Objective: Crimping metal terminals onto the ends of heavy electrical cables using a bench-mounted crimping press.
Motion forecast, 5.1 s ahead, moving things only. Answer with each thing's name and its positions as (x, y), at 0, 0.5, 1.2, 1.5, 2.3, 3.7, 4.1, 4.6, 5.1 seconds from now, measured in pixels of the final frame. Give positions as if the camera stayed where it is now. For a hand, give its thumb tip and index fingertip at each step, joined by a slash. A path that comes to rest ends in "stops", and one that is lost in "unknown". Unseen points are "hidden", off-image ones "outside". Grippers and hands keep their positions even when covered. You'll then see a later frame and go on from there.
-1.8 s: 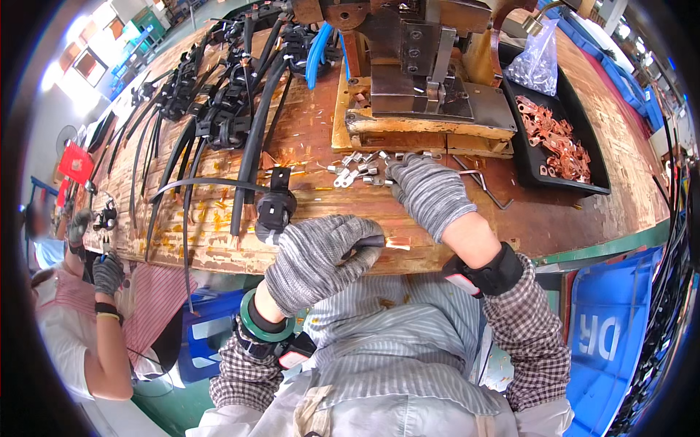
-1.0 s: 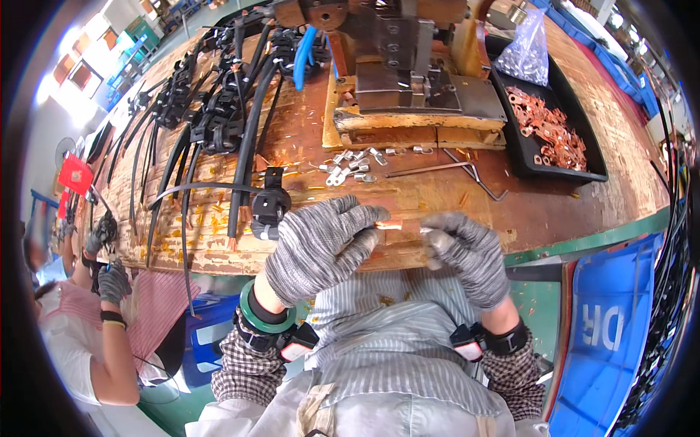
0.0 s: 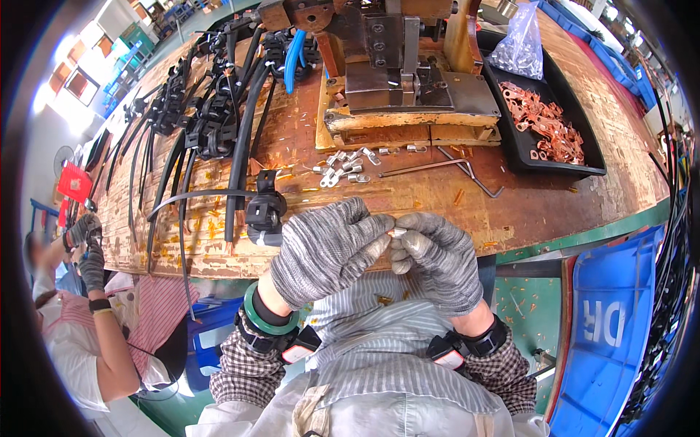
black cable assembly with round connector body: (266, 211) (263, 212) (264, 214) (243, 230) (253, 128) (247, 125) (230, 272) (299, 313) (218, 204)
small silver ring terminal: (399, 232) (390, 231) (388, 229) (404, 204) (410, 88) (402, 85) hidden hidden hidden
left hand: (380, 244)/(384, 222) (348, 245)/(343, 204) (262, 234)/(249, 215) (261, 240)/(227, 196) (273, 136)/(246, 110) (256, 125)/(240, 112) (215, 269)/(220, 219) (283, 327)/(301, 309) (224, 230)/(238, 217)
right hand: (413, 237)/(400, 224) (403, 239)/(394, 223) (401, 235)/(390, 221) (420, 208)/(409, 196) (434, 89)/(428, 82) (474, 194)/(472, 185) (423, 268)/(415, 244) (365, 278)/(373, 195) (421, 261)/(434, 255)

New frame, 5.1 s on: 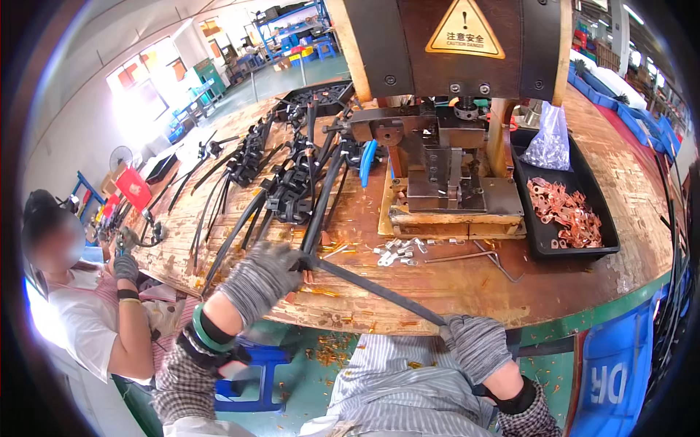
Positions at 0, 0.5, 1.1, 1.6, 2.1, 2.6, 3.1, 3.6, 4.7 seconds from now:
black cable assembly with round connector body: (293, 262) (292, 281) (280, 281) (295, 273) (276, 280) (275, 280) (276, 279) (293, 278) (299, 276)
copper ring terminal: hidden hidden hidden hidden hidden hidden hidden (512, 284) (474, 295)
left hand: (293, 283)/(307, 275) (442, 337)/(445, 320) (443, 324)/(443, 313) (460, 319)/(466, 304) (468, 317)/(486, 302) (474, 316)/(482, 302) (475, 317)/(488, 305) (453, 306)/(458, 291) (422, 298)/(423, 289)
right hand: (448, 331)/(459, 328) (478, 345)/(476, 326) (470, 334)/(474, 326) (565, 227)/(572, 220) (562, 225)/(567, 219) (561, 217)/(564, 209) (573, 201)/(577, 200) (515, 290)/(520, 282) (483, 299)/(480, 290)

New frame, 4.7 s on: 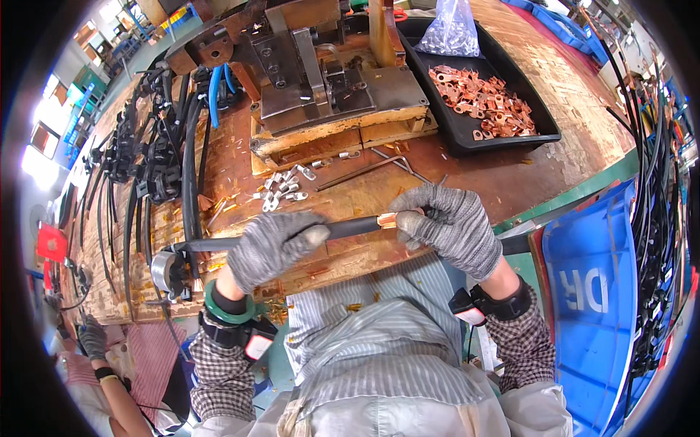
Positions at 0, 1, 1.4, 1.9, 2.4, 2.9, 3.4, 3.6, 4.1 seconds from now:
black cable assembly with round connector body: (173, 270) (187, 181) (195, 176) (198, 179) (197, 184) (157, 237) (157, 274) (180, 249) (146, 289)
copper ring terminal: (389, 220) (324, 105) (328, 91) (321, 90) (321, 92) (347, 141) (374, 206) (393, 197) (444, 180)
left hand: (325, 240)/(325, 227) (245, 137)/(227, 158) (243, 127)/(232, 147) (241, 127)/(231, 148) (244, 125)/(233, 146) (256, 170)/(245, 183) (277, 231)/(256, 238) (213, 235)/(187, 207) (161, 275)/(146, 257)
right hand: (403, 222)/(396, 211) (354, 95)/(344, 87) (344, 79)/(337, 74) (338, 76)/(333, 74) (378, 67)/(371, 74) (379, 185)/(366, 167) (343, 215)/(335, 207) (356, 207)/(350, 199) (391, 219)/(376, 170)

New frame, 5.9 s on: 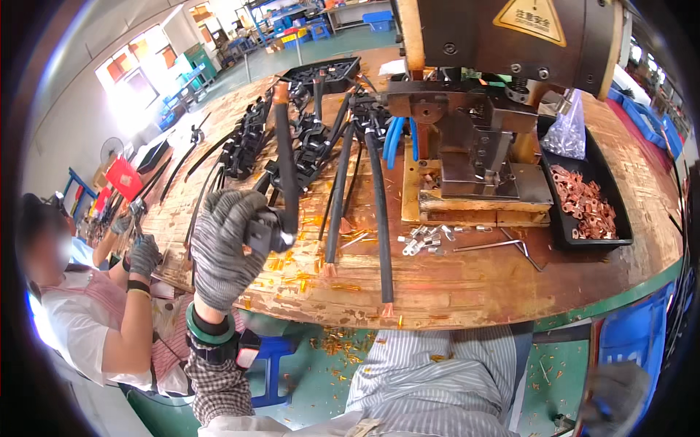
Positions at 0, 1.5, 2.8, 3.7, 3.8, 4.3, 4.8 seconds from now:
black cable assembly with round connector body: (265, 231) (356, 268) (363, 256) (363, 257) (364, 257) (355, 262) (348, 270)
small silver ring terminal: hidden hidden (465, 273) (463, 274) (463, 275) (456, 291) (450, 294)
left hand: (262, 228)/(261, 198) (431, 298)/(427, 285) (430, 282)/(444, 266) (450, 281)/(449, 266) (450, 283)/(451, 266) (450, 298)/(450, 280) (434, 310)/(433, 296)
right hand: (580, 406)/(590, 387) (469, 244)/(467, 253) (472, 280)/(467, 274) (473, 275)/(466, 271) (474, 275)/(467, 270) (468, 293)/(462, 284) (462, 292)/(454, 287)

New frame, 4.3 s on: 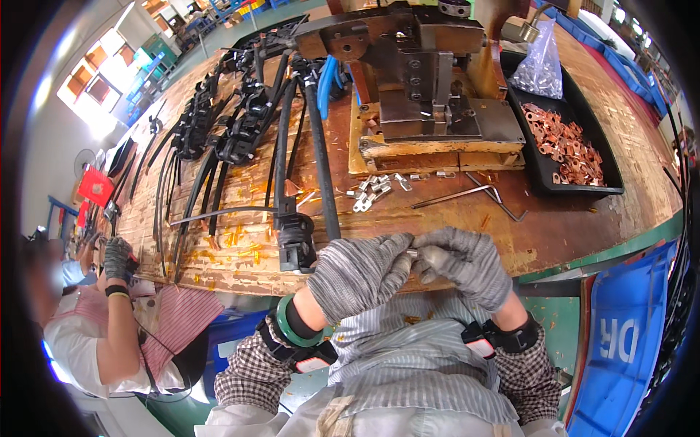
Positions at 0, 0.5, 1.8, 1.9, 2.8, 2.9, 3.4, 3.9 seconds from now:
black cable assembly with round connector body: (295, 235) (294, 243) (287, 157) (289, 154) (303, 140) (302, 142) (288, 150) (277, 162)
small silver ring terminal: (412, 253) (405, 257) (439, 140) (439, 136) (438, 104) (438, 104) (422, 108) (417, 134)
left hand: (405, 262)/(404, 241) (393, 276)/(390, 260) (305, 160)/(273, 151) (307, 151)/(277, 145) (305, 140)/(276, 135) (302, 141)/(276, 136) (303, 142)/(275, 137) (300, 156)/(265, 150)
right hand: (425, 255)/(419, 246) (417, 255)/(410, 249) (463, 141)/(455, 133) (461, 133)/(454, 126) (448, 100)/(447, 98) (448, 100)/(447, 100) (484, 119)/(485, 117) (514, 204)/(509, 203)

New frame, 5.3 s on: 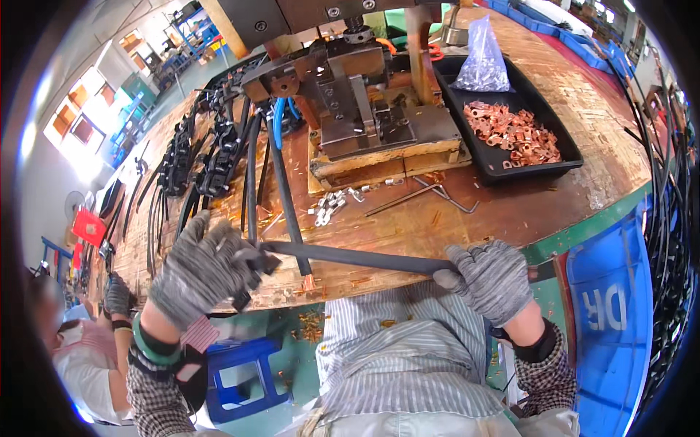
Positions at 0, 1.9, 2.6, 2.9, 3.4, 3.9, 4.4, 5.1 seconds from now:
black cable assembly with round connector body: (249, 265) (244, 246) (239, 251) (235, 256) (227, 264) (235, 259) (238, 259) (205, 244)
copper ring terminal: hidden hidden hidden hidden (502, 143) (453, 231) (446, 236) (373, 165)
left hand: (245, 269)/(240, 255) (413, 263)/(409, 246) (424, 235)/(426, 219) (424, 231)/(421, 216) (422, 242)/(422, 225) (420, 248)/(424, 222) (423, 250)/(422, 225) (307, 185)/(299, 197)
right hand: (440, 277)/(459, 257) (505, 160)/(499, 177) (500, 134)/(505, 125) (525, 106)/(530, 104) (513, 125)/(513, 118) (461, 241)/(454, 224) (450, 245)/(443, 232) (385, 159)/(382, 154)

